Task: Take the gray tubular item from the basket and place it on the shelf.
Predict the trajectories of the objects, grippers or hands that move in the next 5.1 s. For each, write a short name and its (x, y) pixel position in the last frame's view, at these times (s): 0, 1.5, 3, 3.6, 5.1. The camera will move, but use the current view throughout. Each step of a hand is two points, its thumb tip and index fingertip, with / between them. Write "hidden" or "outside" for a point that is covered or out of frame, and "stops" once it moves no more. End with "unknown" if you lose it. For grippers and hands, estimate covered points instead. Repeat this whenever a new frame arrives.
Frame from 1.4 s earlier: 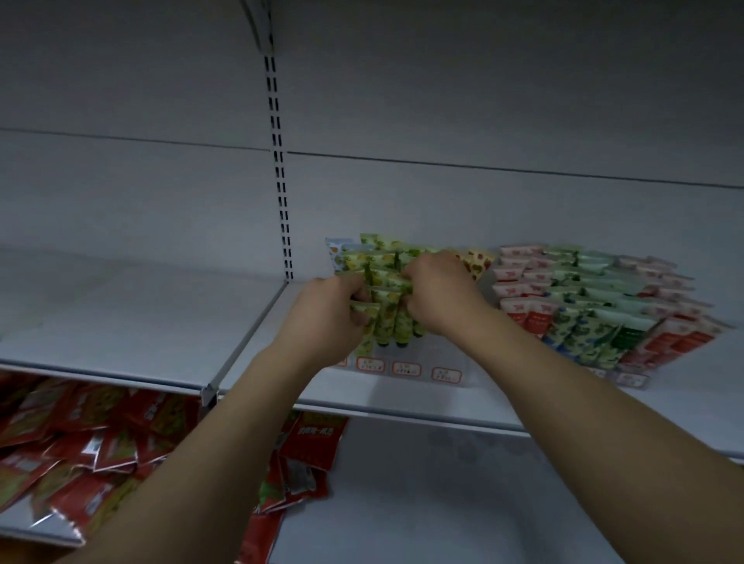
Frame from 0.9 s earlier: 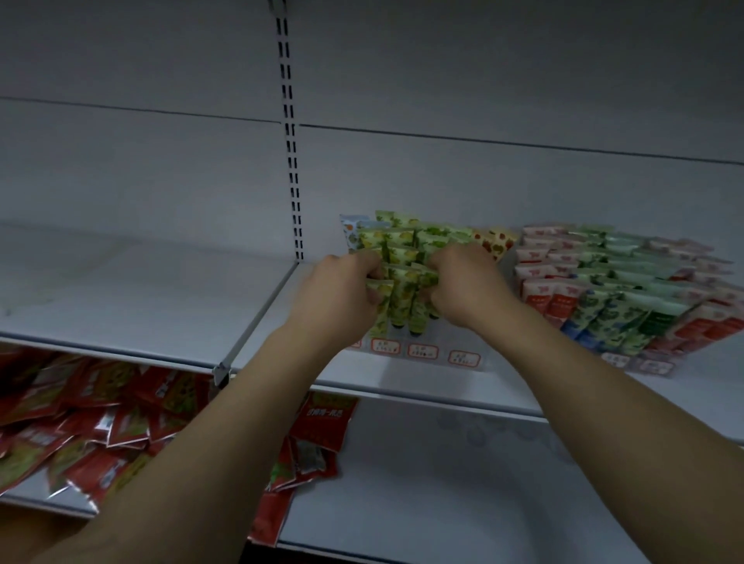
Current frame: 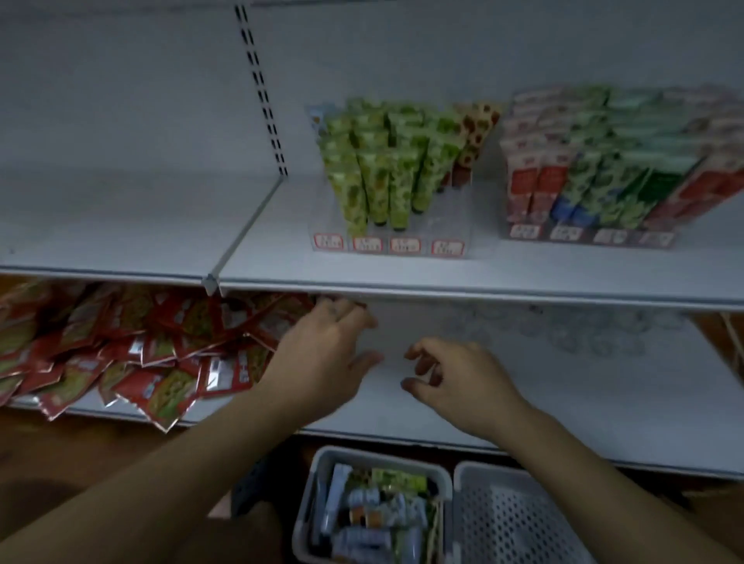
green tube with yellow fruit print: hidden (408, 485) (345, 485) (342, 487) (381, 412)
left hand: (380, 357)/(374, 323) (389, 506)/(382, 471) (343, 490)/(331, 501) (346, 490)/(332, 504) (377, 422)/(365, 413)
right hand: (398, 381)/(403, 355) (390, 557)/(387, 533) (400, 554)/(394, 514) (383, 560)/(406, 545) (429, 444)/(413, 415)

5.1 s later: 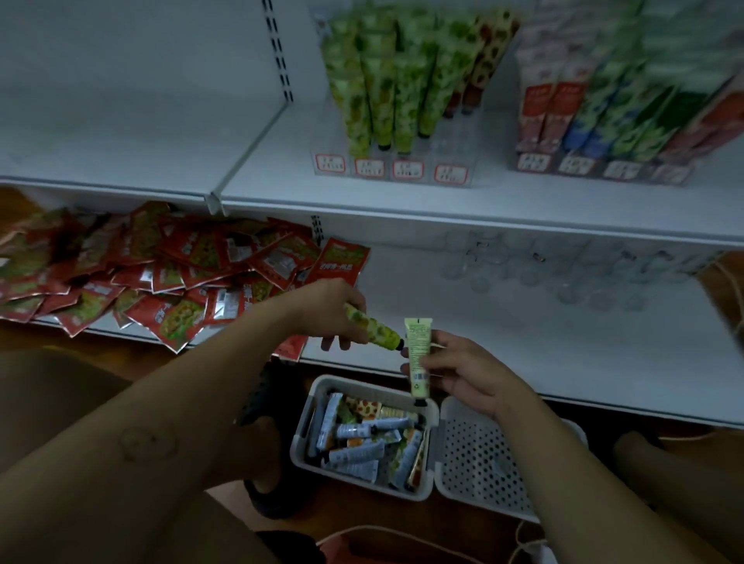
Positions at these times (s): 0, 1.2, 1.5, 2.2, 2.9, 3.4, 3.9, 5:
green tube with yellow fruit print: (374, 330) (394, 78) (383, 94) (383, 127) (381, 122) (382, 130) (383, 123) (383, 130)
green leaf-print tube: (418, 358) (499, 119) (467, 110) (446, 107) (435, 107) (439, 104) (443, 108) (426, 122)
left hand: (369, 339)/(359, 331) (411, 34)/(396, 6) (398, 55)/(384, 28) (381, 105)/(377, 75) (398, 124)/(382, 101) (393, 122)/(373, 83) (391, 124)/(376, 100) (380, 85)/(367, 69)
right hand: (418, 363)/(405, 338) (494, 53)/(502, 70) (468, 42)/(482, 46) (451, 60)/(462, 41) (430, 56)/(438, 29) (437, 59)/(446, 31) (438, 64)/(456, 34) (453, 115)/(456, 84)

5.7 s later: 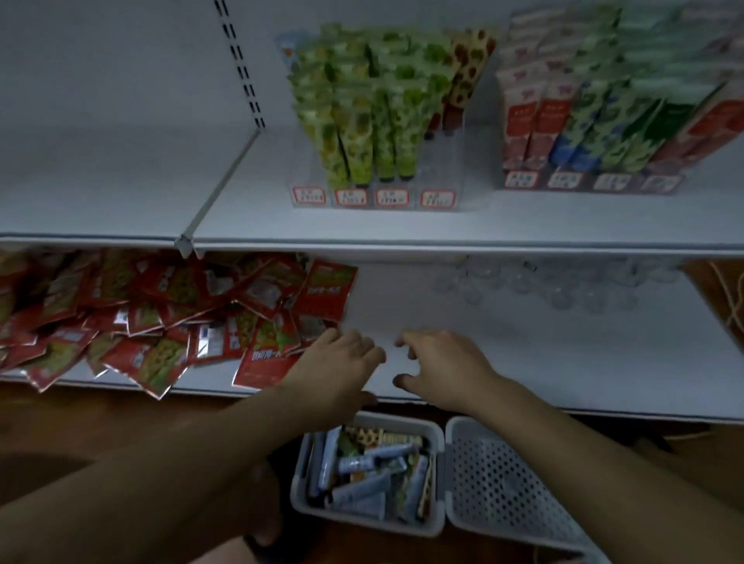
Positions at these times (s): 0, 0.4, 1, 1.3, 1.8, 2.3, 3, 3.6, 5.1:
green leaf-print tube: hidden hidden hidden hidden (349, 426) (362, 432) (341, 431) (335, 377) (382, 121)
green leaf-print tube: hidden hidden hidden hidden hidden hidden hidden (410, 384) (463, 119)
left hand: (381, 391)/(384, 349) (361, 477)/(350, 451) (359, 467)/(359, 454) (361, 455)/(361, 437) (346, 426)/(351, 417) (364, 440)/(363, 437) (341, 415)/(349, 423) (341, 369)/(344, 370) (387, 97)/(384, 42)
right hand: (390, 376)/(391, 336) (425, 468)/(418, 460) (400, 504)/(391, 479) (399, 493)/(389, 465) (404, 492)/(405, 478) (408, 499)/(389, 477) (381, 476)/(365, 457) (423, 390)/(420, 394) (443, 116)/(459, 110)

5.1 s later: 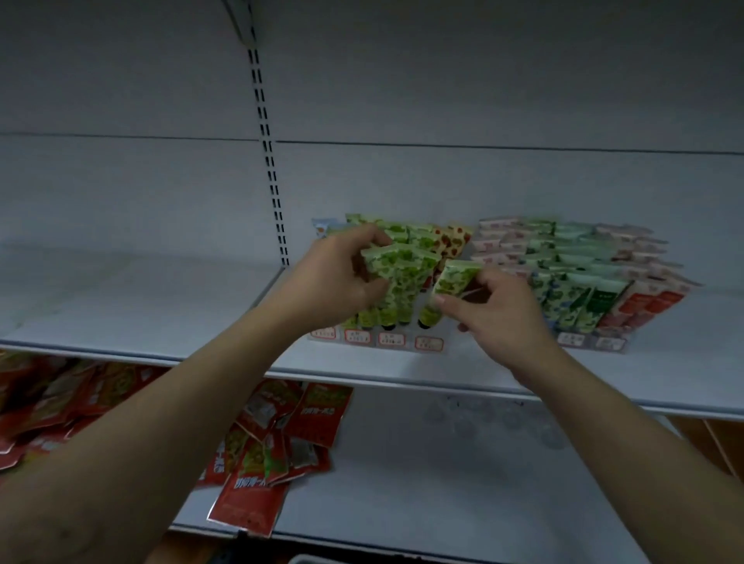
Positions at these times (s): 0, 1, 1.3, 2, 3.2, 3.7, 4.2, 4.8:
green leaf-print tube: (386, 283) (390, 294) (389, 295) (384, 299) stops
green leaf-print tube: (446, 291) (416, 297) (412, 300) (409, 300) (408, 306) stops
left hand: (392, 278)/(391, 246) (399, 286)/(395, 271) (400, 293)/(390, 267) (397, 293)/(391, 266) outside outside outside outside
right hand: (432, 293)/(443, 292) (409, 293)/(419, 288) (401, 296)/(404, 287) (403, 300)/(410, 294) outside outside outside outside

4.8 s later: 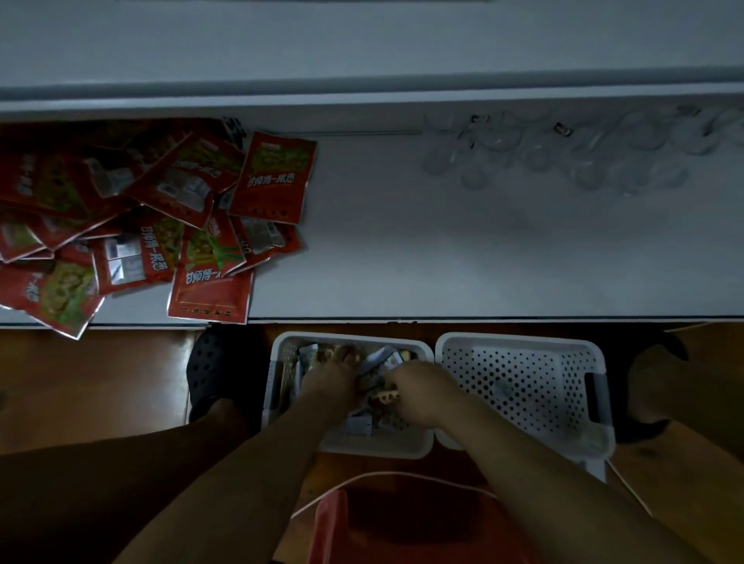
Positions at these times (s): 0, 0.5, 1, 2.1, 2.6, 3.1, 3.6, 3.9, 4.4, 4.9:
cream tube with red spots: hidden hidden (367, 330) hidden hidden hidden outside outside outside outside
cream tube with red spots: (387, 398) (417, 359) (419, 317) hidden hidden hidden outside outside outside outside
left hand: (361, 389)/(355, 350) (334, 367)/(340, 353) (367, 322)/(359, 320) unknown
right hand: (394, 402)/(392, 390) (412, 368)/(422, 363) (410, 315)/(418, 319) unknown

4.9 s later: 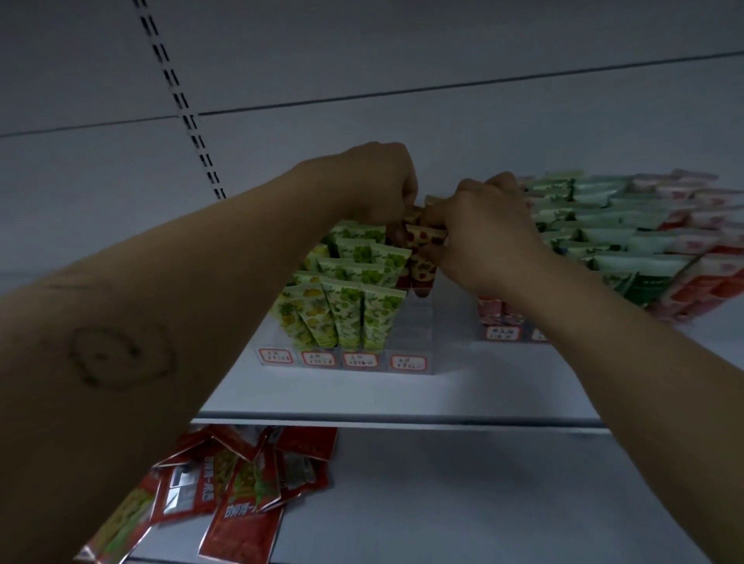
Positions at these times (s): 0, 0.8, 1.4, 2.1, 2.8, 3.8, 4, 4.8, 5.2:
cream tube with red spots: hidden hidden hidden hidden hidden outside outside (419, 231) (430, 228)
cream tube with red spots: hidden hidden hidden hidden hidden outside outside (485, 260) (459, 243)
left hand: (395, 225)/(395, 223) (397, 332)/(403, 295) outside outside outside outside outside/(347, 518) (437, 211)/(386, 209) (446, 206)/(416, 202)
right hand: (420, 231)/(420, 225) (424, 343)/(443, 268) outside outside outside outside outside/(377, 526) (473, 247)/(491, 248) (466, 242)/(458, 223)

